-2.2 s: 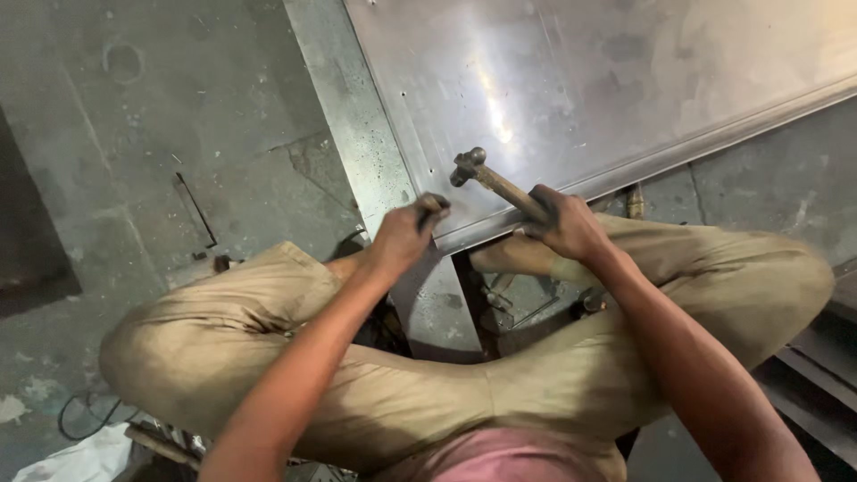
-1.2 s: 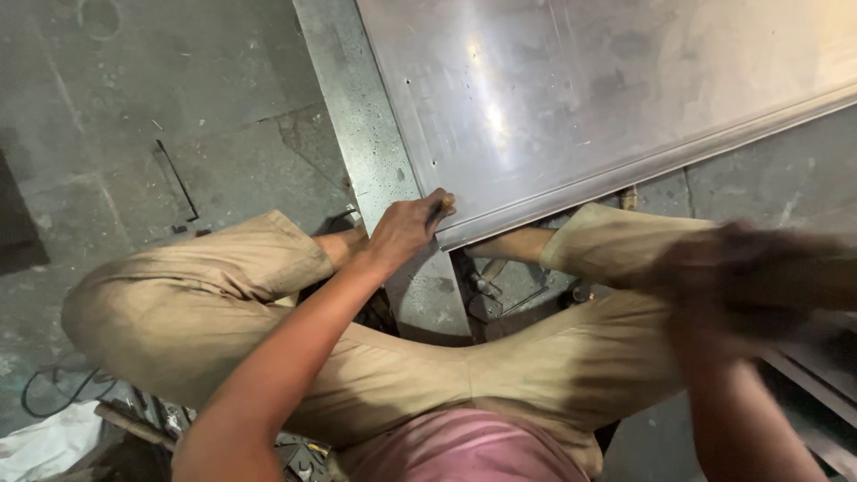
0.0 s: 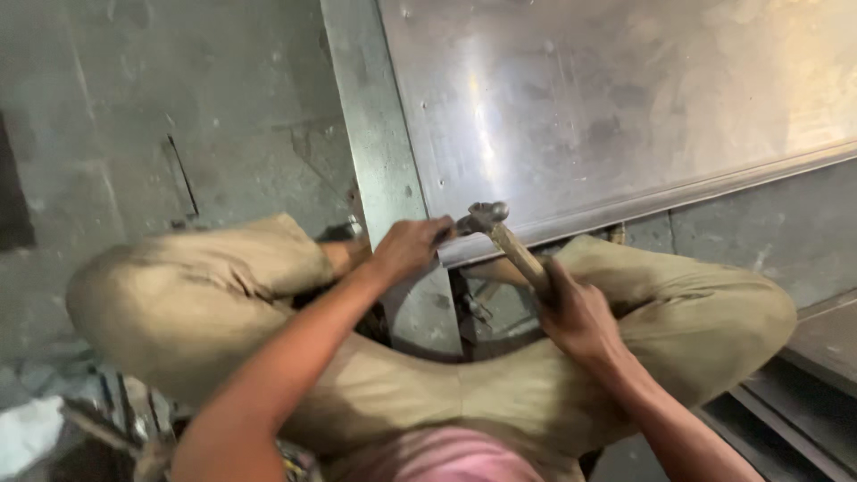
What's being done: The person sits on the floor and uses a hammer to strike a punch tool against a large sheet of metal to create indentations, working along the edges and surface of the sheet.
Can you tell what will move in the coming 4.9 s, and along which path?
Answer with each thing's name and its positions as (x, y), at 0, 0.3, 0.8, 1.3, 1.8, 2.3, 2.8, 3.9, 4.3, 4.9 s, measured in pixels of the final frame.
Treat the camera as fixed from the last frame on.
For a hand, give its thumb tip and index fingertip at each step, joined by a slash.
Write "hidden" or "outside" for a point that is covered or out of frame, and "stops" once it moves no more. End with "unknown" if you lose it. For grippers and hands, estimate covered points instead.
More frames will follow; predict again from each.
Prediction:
ball-peen hammer with wooden handle: (516, 250) (539, 254) (518, 255) (581, 188) (709, 182) (657, 121) (518, 132) (582, 43) (578, 53) outside
large steel sheet with folded edges: (616, 107) (616, 107) (616, 107) (616, 107) (705, 39) outside outside outside outside outside
yellow-handled pointed punch: (449, 233) (453, 228) (452, 228) (463, 224) (368, 126) (309, 68) (212, 102) outside (182, 24) outside
left hand: (441, 239)/(453, 224) (445, 234)/(456, 222) (441, 235)/(460, 215) (453, 238)/(463, 224) (400, 131)/(385, 148) (326, 61)/(318, 64) (225, 95)/(213, 105) outside/(202, 15) (198, 18)/(195, 33) outside
right hand: (539, 297)/(549, 277) (545, 275)/(556, 262) (551, 283)/(551, 259) (593, 261)/(601, 239) (670, 164)/(687, 183) (627, 103)/(647, 130) (481, 142)/(498, 169) (554, 32)/(560, 53) (545, 57)/(550, 79) outside

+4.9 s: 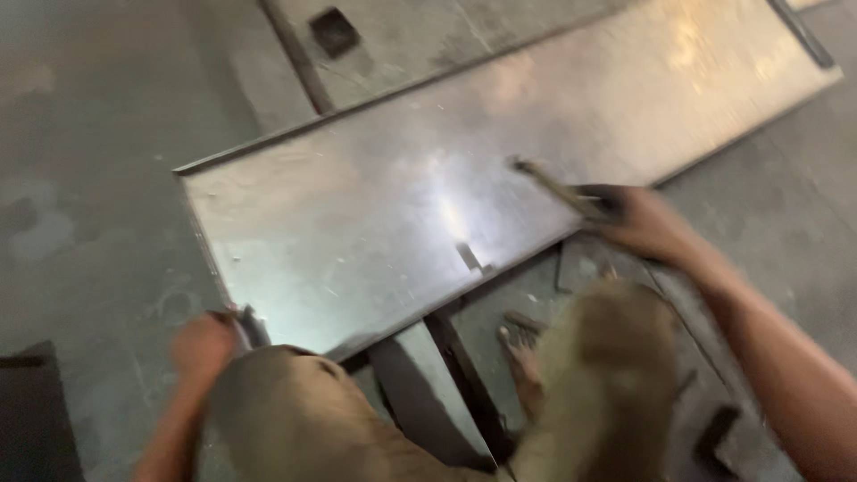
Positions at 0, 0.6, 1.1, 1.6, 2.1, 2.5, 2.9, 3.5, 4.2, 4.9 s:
ball-peen hammer with wooden handle: (560, 190) (499, 249) (499, 249) (499, 249) (483, 217) (464, 122) (403, 50) (394, 99) outside (505, 214)
dark steel rod punch: hidden hidden hidden (450, 165) (325, 97) (337, 109) (349, 122) (345, 121) (349, 124) (355, 105)
left hand: (226, 313)/(209, 330) (387, 366)/(374, 358) (412, 377)/(407, 358) (501, 189)/(496, 185) (348, 108)/(338, 110) (353, 126)/(341, 134) (355, 129)/(349, 129) (356, 131)/(350, 125) (354, 129)/(349, 128) (342, 107)/(337, 114)
right hand: (585, 228)/(582, 189) (710, 379)/(731, 382) (735, 371)/(751, 374) (526, 218)/(527, 209) (498, 242)/(498, 230) (474, 152)/(489, 147) (412, 93)/(421, 84) (429, 110)/(427, 99) (471, 11)/outside (515, 241)/(527, 235)

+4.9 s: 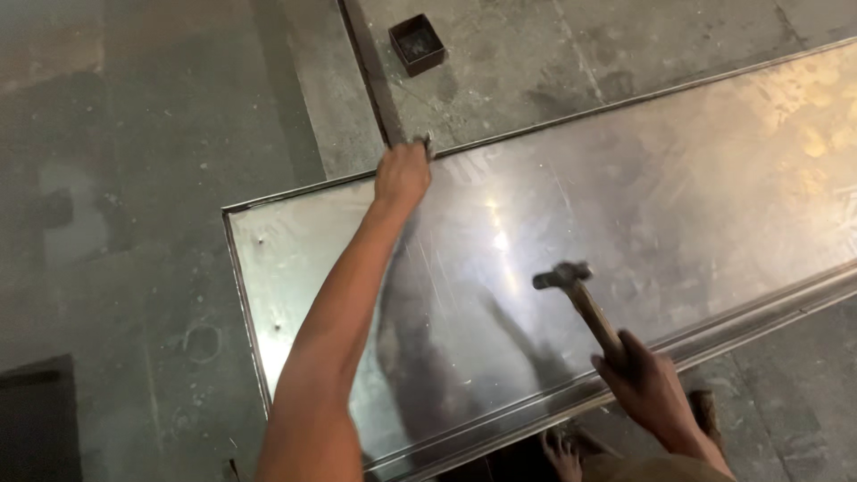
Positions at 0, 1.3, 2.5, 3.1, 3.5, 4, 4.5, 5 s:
ball-peen hammer with wooden handle: (592, 317) outside (536, 380) (557, 382) outside outside (649, 324) (659, 343)
yellow-handled pointed punch: hidden hidden (453, 349) (460, 352) (467, 357) (368, 313) (280, 338) (177, 368)
dark steel rod punch: (426, 146) (711, 450) hidden hidden hidden hidden hidden hidden
left hand: (410, 148)/(402, 153) (688, 457)/(703, 449) (466, 354)/(464, 343) (467, 364)/(469, 353) (468, 367)/(472, 355) (383, 332)/(384, 322) (209, 371)/(207, 382) (207, 359)/(217, 362)
right hand: (601, 361)/(618, 355) outside (556, 439)/(570, 408) (571, 437)/(592, 417) outside outside (617, 381)/(640, 376) (625, 401)/(643, 385)

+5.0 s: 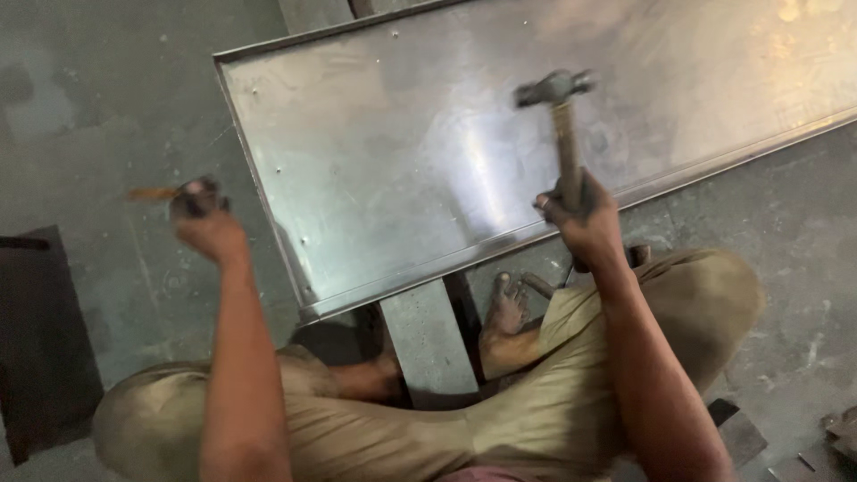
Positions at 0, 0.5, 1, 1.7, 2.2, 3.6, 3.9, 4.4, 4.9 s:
ball-peen hammer with wooden handle: (565, 145) (497, 214) (513, 190) (797, 269) (774, 246) (512, 194) (475, 230) (495, 217) (509, 211)
yellow-handled pointed punch: (171, 194) (231, 232) (389, 174) (430, 203) (432, 202) (440, 204) (324, 130) (355, 154) (405, 157)
left hand: (197, 186)/(206, 198) (244, 226)/(253, 236) (398, 186)/(398, 182) (429, 209)/(429, 200) (433, 208)/(432, 201) (445, 204)/(436, 202) (345, 124)/(333, 126) (366, 154)/(367, 154) (412, 165)/(409, 165)
right hand: (541, 201)/(556, 190) (510, 252)/(521, 232) (507, 243)/(532, 232) (723, 266)/(743, 258) (602, 261)/(600, 220) (515, 239)/(532, 220) (499, 258)/(504, 240) (509, 255)/(521, 238) (509, 257)/(531, 246)

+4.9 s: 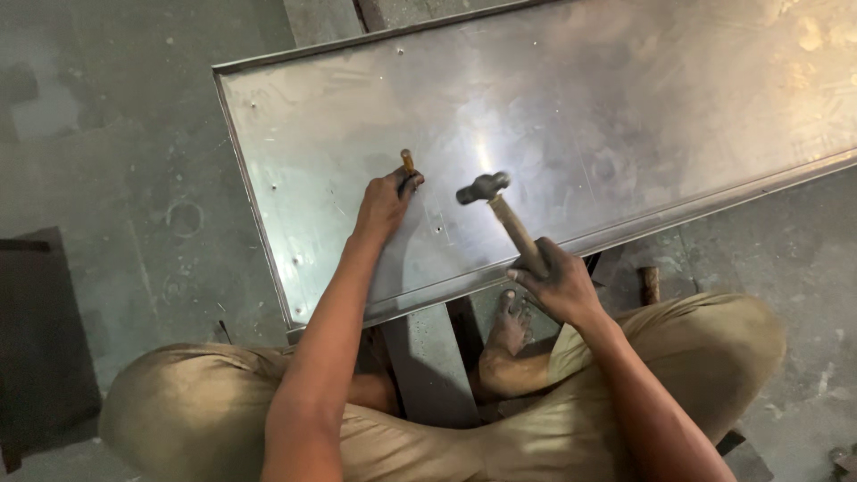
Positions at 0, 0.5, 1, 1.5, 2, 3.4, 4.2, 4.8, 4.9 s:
ball-peen hammer with wooden handle: (513, 228) (792, 226) (670, 95) (501, 186) (501, 171) (542, 112) outside outside outside
yellow-handled pointed punch: (408, 169) (417, 172) (422, 178) (420, 179) (421, 182) (348, 50) (377, 51) (388, 58) (389, 59)
left hand: (416, 177)/(412, 177) (424, 181)/(420, 179) (426, 180)/(421, 178) (425, 182)/(420, 180) (426, 184)/(420, 179) (364, 50)/(352, 45) (386, 61)/(382, 61) (389, 72)/(388, 69) (391, 68)/(387, 69)
right hand: (511, 275)/(534, 264) (756, 225)/(759, 220) (603, 198)/(616, 209) (528, 246)/(542, 235) (513, 223)/(526, 211) (536, 184)/(555, 186) (632, 1)/(624, 40) outside (457, 22)/(463, 26)

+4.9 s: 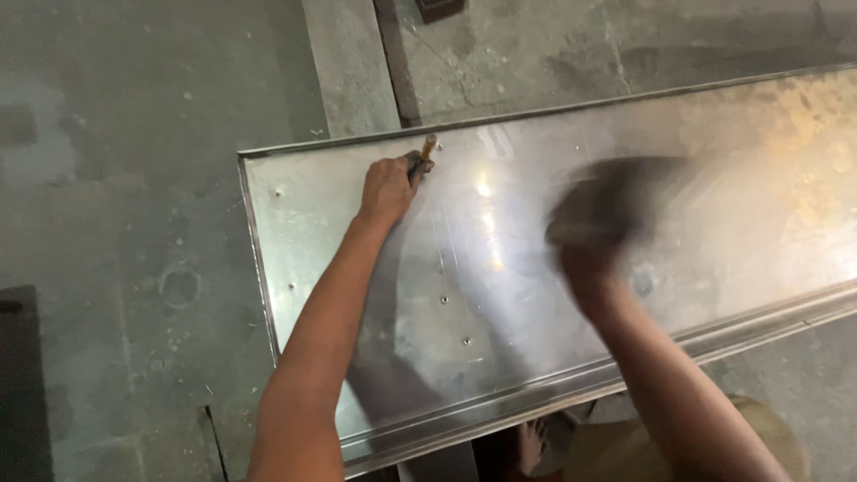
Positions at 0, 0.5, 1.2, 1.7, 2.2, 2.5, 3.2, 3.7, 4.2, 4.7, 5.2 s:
ball-peen hammer with wooden handle: (629, 194) (485, 173) (486, 305) (486, 305) (476, 292) (494, 300) (487, 429) (470, 339) (467, 404) (449, 402) (454, 406)
yellow-handled pointed punch: (426, 155) (427, 157) (432, 162) (437, 128) (430, 292) (468, 371) (359, 343) (367, 379) stops
left hand: (427, 165)/(422, 164) (429, 166)/(420, 165) (369, 181)/(363, 183) (367, 180)/(359, 180) (427, 280)/(428, 273) (449, 370)/(452, 348) (355, 343)/(351, 331) (364, 372)/(354, 374) (360, 370)/(352, 359) (362, 377)/(352, 367) (358, 377)/(350, 364)
right hand: (535, 184)/(538, 184) (522, 215)/(532, 197) (413, 150)/(417, 139) (427, 133)/(431, 135) (482, 294)/(499, 280) (495, 302)/(517, 287) (503, 451)/(520, 436) (486, 346)/(504, 326) (480, 419)/(497, 395) (482, 418)/(492, 401) (483, 417)/(491, 389)

